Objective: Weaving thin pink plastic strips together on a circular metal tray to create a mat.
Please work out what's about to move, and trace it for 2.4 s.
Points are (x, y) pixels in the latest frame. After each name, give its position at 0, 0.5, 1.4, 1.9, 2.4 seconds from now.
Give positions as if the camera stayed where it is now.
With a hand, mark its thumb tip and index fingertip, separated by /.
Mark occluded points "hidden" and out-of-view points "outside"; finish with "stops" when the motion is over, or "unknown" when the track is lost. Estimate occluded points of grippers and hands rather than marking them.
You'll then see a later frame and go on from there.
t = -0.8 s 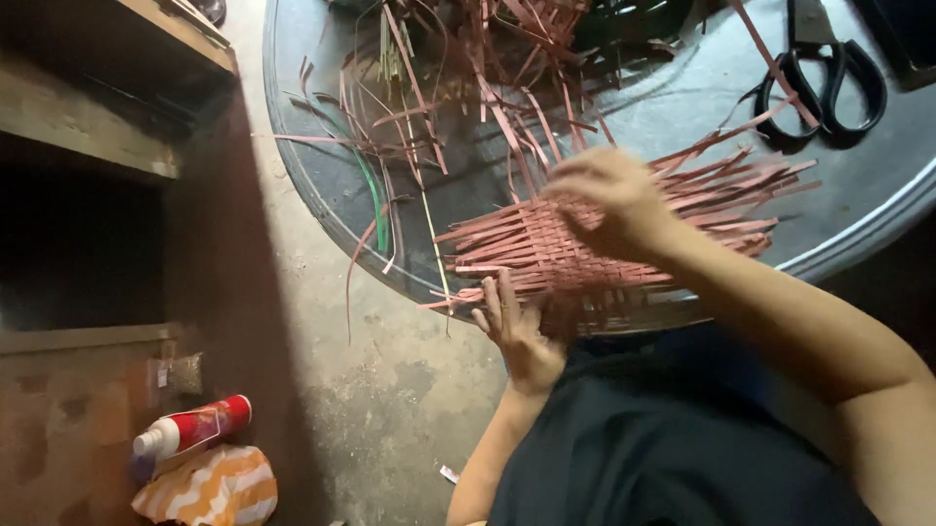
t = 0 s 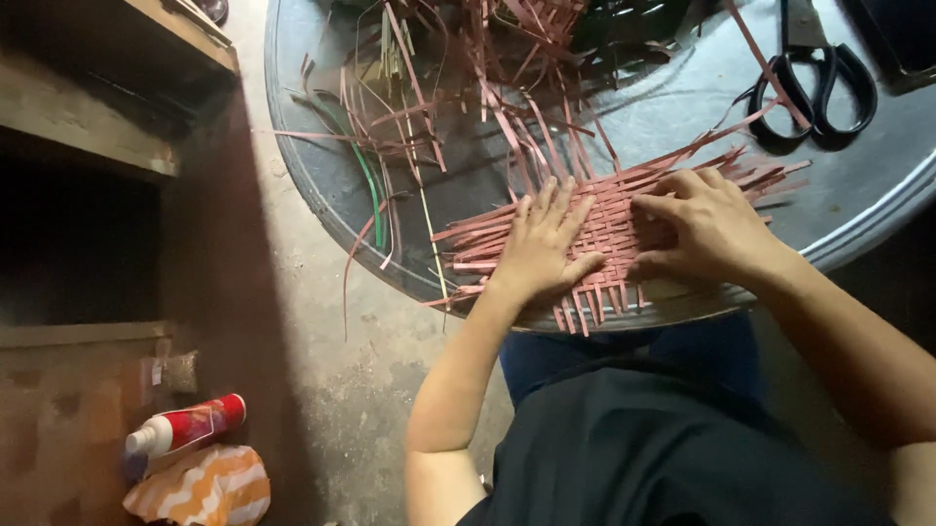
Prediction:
left hand: (601, 255)/(587, 195) (604, 260)/(593, 198) (607, 255)/(594, 196) (611, 229)/(618, 163) (607, 183)/(620, 152)
right hand: (635, 277)/(635, 201) (626, 267)/(629, 203) (657, 299)/(654, 253) (640, 292)/(644, 226) (658, 275)/(637, 234)

